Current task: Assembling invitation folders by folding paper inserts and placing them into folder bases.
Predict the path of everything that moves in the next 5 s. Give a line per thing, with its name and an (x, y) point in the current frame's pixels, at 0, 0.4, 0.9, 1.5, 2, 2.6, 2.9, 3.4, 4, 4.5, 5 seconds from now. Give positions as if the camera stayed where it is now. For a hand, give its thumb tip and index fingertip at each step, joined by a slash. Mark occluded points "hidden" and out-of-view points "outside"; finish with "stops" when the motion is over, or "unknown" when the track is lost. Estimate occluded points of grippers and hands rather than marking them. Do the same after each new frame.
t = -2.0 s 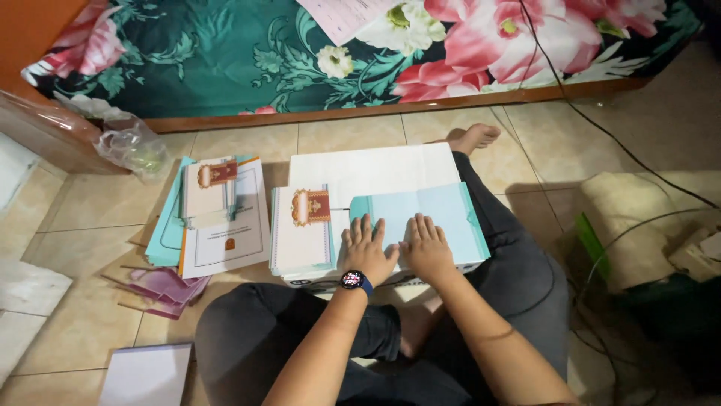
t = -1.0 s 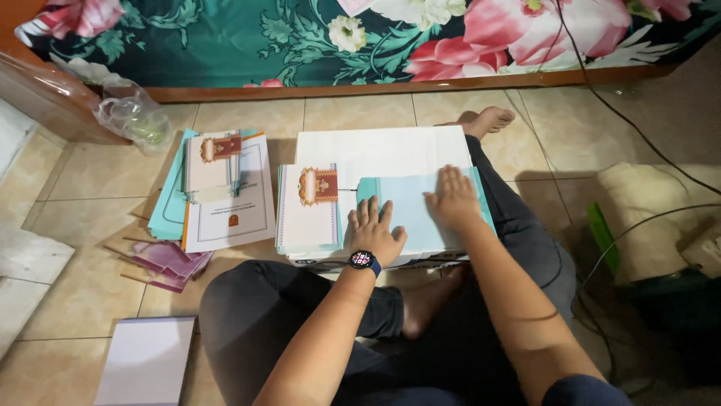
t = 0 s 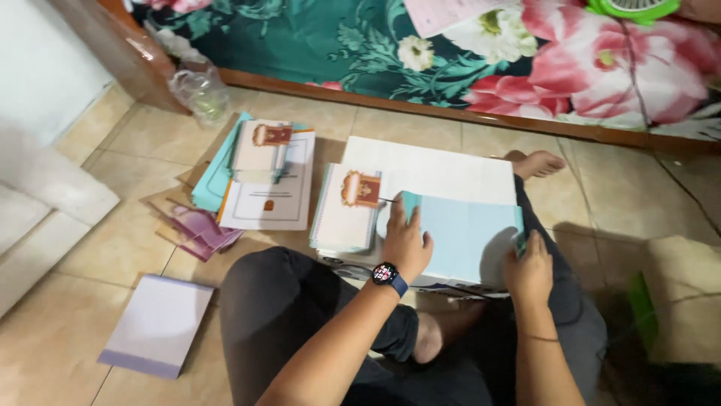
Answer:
teal and cream invitation card: (348, 208) (348, 208) (353, 209) (440, 199) (465, 218) (478, 221) (470, 230) (463, 235) stops
left hand: (426, 234)/(416, 206) (342, 225)/(317, 216) (332, 222)/(320, 221) (449, 255)/(446, 229) (455, 227)/(455, 219) (431, 207)/(420, 216) (416, 217)/(408, 205) (410, 235)/(408, 218) (429, 235)/(406, 221) (432, 236)/(415, 218) (430, 240)/(431, 224)
right hand: (513, 256)/(533, 231) (375, 250)/(381, 221) (358, 253)/(359, 229) (451, 213)/(457, 207) (476, 230)/(474, 222) (530, 241)/(534, 245) (520, 250)/(524, 255) (514, 252)/(520, 254) (516, 252)/(523, 252) (519, 256)/(527, 252) (442, 241)/(457, 220)

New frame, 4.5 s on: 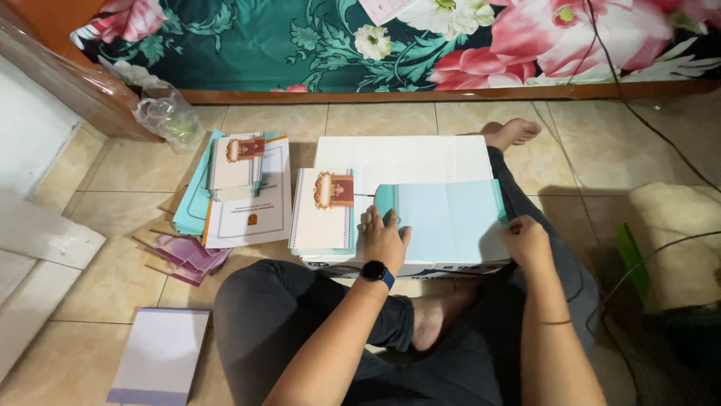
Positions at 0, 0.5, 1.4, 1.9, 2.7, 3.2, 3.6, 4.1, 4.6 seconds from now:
teal and cream invitation card: (444, 221) (437, 223) (431, 225) (429, 225) (438, 228) (438, 228) (438, 228) (438, 228) hidden
teal and cream invitation card: (323, 210) (323, 210) (323, 210) (323, 210) (323, 209) (388, 186) (422, 198) (424, 204) (448, 218)
left hand: (411, 227)/(392, 211) (409, 231)/(409, 214) (416, 236)/(397, 211) (418, 234)/(399, 208) (311, 227)/(296, 231) (387, 234)/(389, 225) (396, 219)/(391, 213) (413, 199)/(381, 186) (391, 215)/(371, 186)
right hand: (503, 231)/(511, 226) (424, 229)/(436, 205) (457, 216)/(483, 195) (455, 196)/(482, 178) (338, 254)/(336, 225) (413, 207)/(403, 208) (435, 214)/(448, 201) (437, 230)/(441, 234) (502, 224)/(506, 230)

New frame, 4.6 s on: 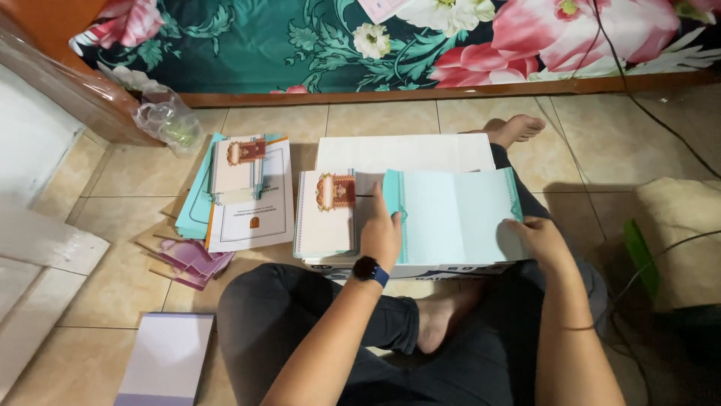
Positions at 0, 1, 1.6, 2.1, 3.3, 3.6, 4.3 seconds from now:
left hand: (395, 214)/(374, 185) (436, 260)/(408, 219) (433, 262)/(412, 222) (430, 261)/(414, 223) (436, 260)/(414, 220) (432, 264)/(415, 224) (324, 239)/(293, 240)
right hand: (508, 221)/(512, 227) (506, 224)/(512, 227) (479, 236)/(491, 209) (434, 215)/(444, 192) (475, 220)/(500, 203) (473, 224)/(499, 204) (345, 250)/(358, 217)

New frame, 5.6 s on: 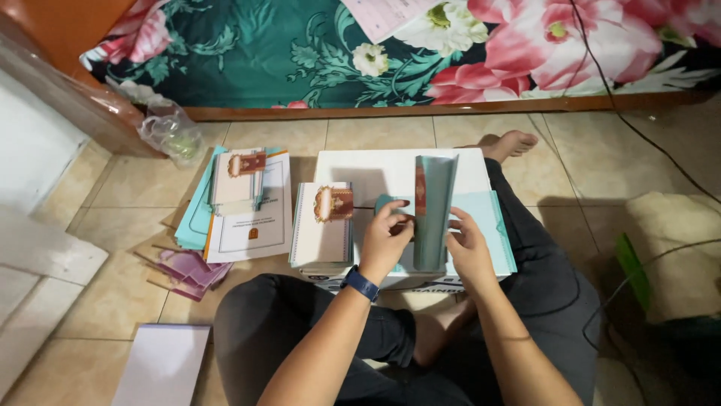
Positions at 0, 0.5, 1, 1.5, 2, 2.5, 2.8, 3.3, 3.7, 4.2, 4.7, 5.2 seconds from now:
teal and cream invitation card: (433, 212) (436, 220) (452, 225) (444, 231) (444, 231) (442, 232) (440, 233) (441, 233) (434, 234) (438, 235) (433, 235) (432, 236)
left hand: (411, 226)/(406, 205) (395, 220)/(401, 209) (387, 227)/(381, 219) (389, 240)/(387, 227) (412, 240)/(385, 224) (407, 242)/(389, 226) (406, 242)/(390, 225) (409, 245)/(422, 227) (423, 247)/(407, 224) stops
right hand: (445, 237)/(448, 207) (438, 238)/(445, 232) (495, 232)/(507, 230) (500, 230)/(504, 233) (499, 229)/(506, 234) (496, 234)/(511, 234) (493, 238)/(512, 231) (436, 247)/(443, 224) (428, 241)/(440, 219) (426, 218)/(440, 199) (449, 214)/(465, 193) (466, 227)/(492, 208)

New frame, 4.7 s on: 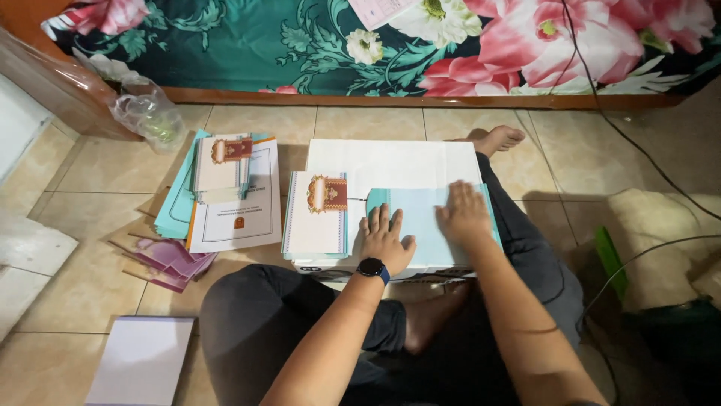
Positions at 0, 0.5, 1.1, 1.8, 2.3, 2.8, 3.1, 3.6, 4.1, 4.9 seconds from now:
teal and cream invitation card: (428, 226) (427, 227) (486, 212) (486, 212) (486, 212) (486, 212) (486, 212) hidden hidden hidden
teal and cream invitation card: (315, 213) (315, 213) (315, 213) (327, 203) (420, 202) (440, 204) (446, 203) (436, 222) (436, 222) (430, 224)
left hand: (411, 236)/(397, 212) (411, 237)/(397, 212) (408, 253)/(404, 233) (334, 220)/(328, 210) (394, 217)/(385, 199) (418, 208)/(422, 188) (415, 201)/(416, 208) (386, 224)/(370, 203) (400, 233)/(373, 218) (396, 233)/(391, 218)
right hand: (440, 205)/(455, 185) (456, 218)/(481, 200) (448, 235)/(471, 220) (336, 237)/(336, 233) (435, 219)/(436, 208) (461, 201)/(440, 216) (459, 225)/(462, 225) (481, 234)/(492, 226) (486, 231)/(498, 221) (411, 225)/(420, 202)

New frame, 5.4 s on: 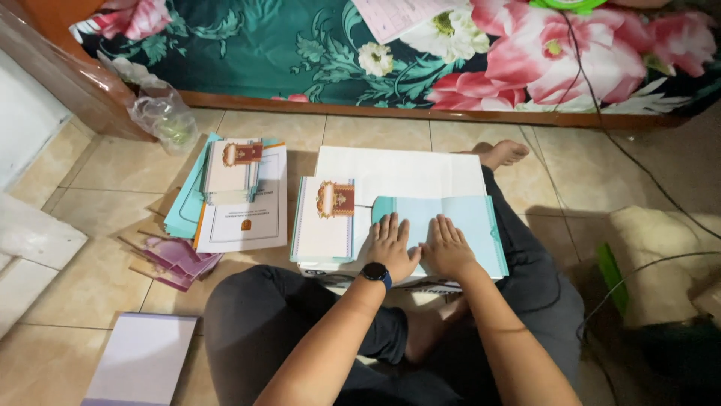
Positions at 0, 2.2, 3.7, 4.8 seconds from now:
teal and cream invitation card: (437, 235) (461, 229) (461, 229) hidden
teal and cream invitation card: (324, 218) (326, 220) (436, 209) (440, 234)
left hand: (418, 248)/(403, 223) (340, 241)/(328, 239) (402, 199)/(398, 207) (416, 239)/(405, 219)

